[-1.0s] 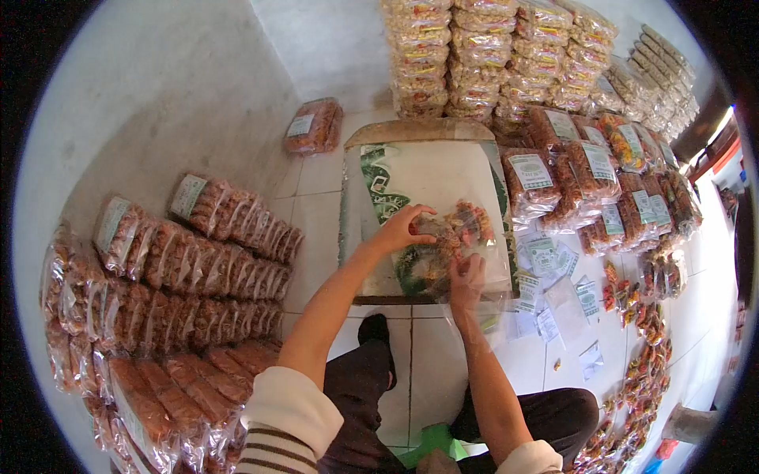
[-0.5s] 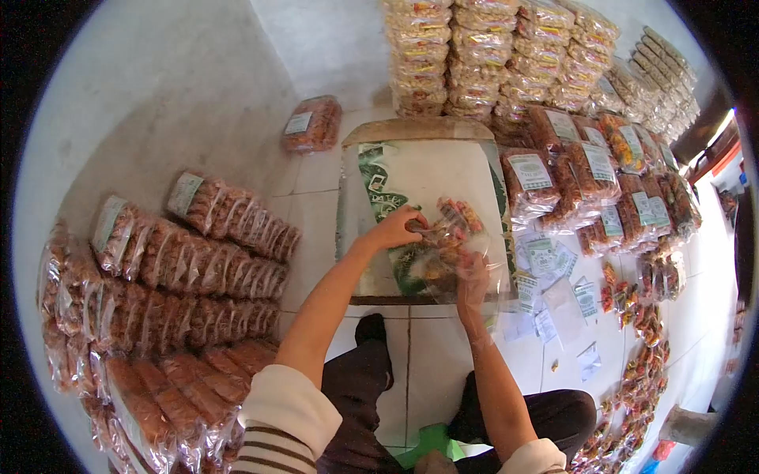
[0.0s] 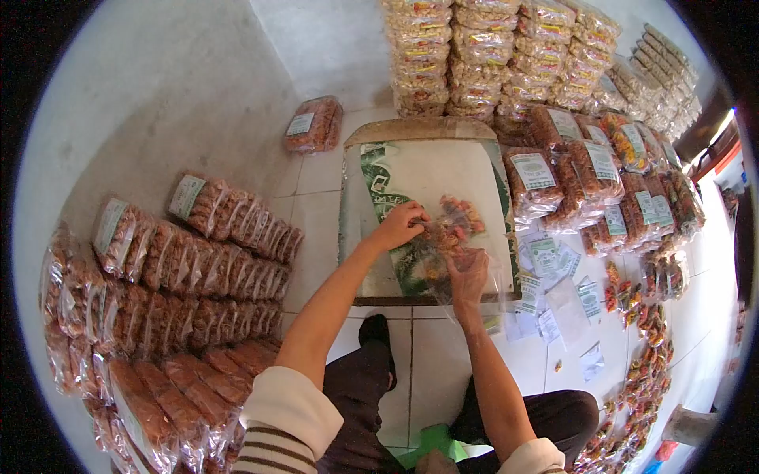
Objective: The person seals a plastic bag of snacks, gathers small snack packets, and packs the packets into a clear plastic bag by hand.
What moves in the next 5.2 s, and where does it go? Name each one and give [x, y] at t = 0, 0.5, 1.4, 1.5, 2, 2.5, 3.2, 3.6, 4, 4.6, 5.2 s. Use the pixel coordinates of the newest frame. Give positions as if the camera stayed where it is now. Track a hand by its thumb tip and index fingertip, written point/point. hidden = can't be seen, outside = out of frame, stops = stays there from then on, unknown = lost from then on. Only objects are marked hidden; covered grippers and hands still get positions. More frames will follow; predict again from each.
clear plastic bag: [457, 257] [441, 249] [444, 249] [443, 250] [442, 248] [442, 248] [445, 250] [442, 249] [440, 249] [447, 250] [441, 248]
bunch of small colorful snack packets: [451, 230] [443, 231] [435, 227] [434, 228] [435, 228] [437, 228] [435, 227] [435, 224] [433, 222] [442, 227] [433, 223]
left hand: [421, 226]/[425, 223] [419, 212]/[407, 190] [415, 246]/[407, 242] [411, 246]/[406, 245] [421, 233]/[417, 243] [404, 218]/[411, 224] [419, 223]/[411, 223] [417, 228]/[411, 225] [420, 227]/[412, 225] [421, 227]/[417, 225] [424, 234]/[407, 231]
right hand: [450, 258]/[468, 250] [450, 278]/[470, 254] [443, 260]/[446, 232] [435, 264]/[442, 232] [428, 260]/[448, 225] [424, 273]/[435, 238] [431, 262]/[430, 239] [433, 236]/[435, 215] [434, 223]/[437, 212] [432, 276]/[450, 236] [422, 249]/[434, 212]

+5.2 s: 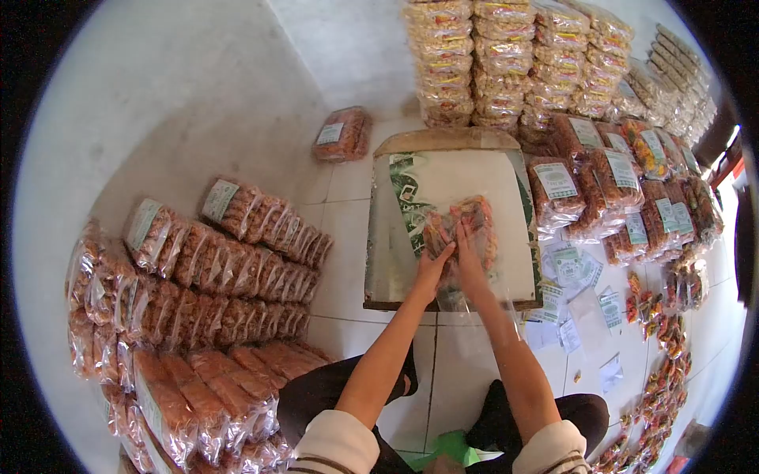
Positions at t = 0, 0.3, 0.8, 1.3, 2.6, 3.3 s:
clear plastic bag: [466, 256] [467, 255] [474, 254] [474, 256] [487, 260] [489, 261]
bunch of small colorful snack packets: [459, 231] [461, 227] [467, 226] [466, 228] [486, 228] [486, 229]
left hand: [450, 242]/[434, 239] [452, 242]/[425, 243] [458, 236]/[431, 218] [458, 239]/[426, 225] [452, 240]/[451, 233] [453, 238]/[455, 231]
right hand: [448, 257]/[460, 221] [453, 254]/[463, 225] [477, 232]/[487, 212] [469, 241]/[475, 221] [459, 262]/[467, 246] [474, 261]/[481, 247]

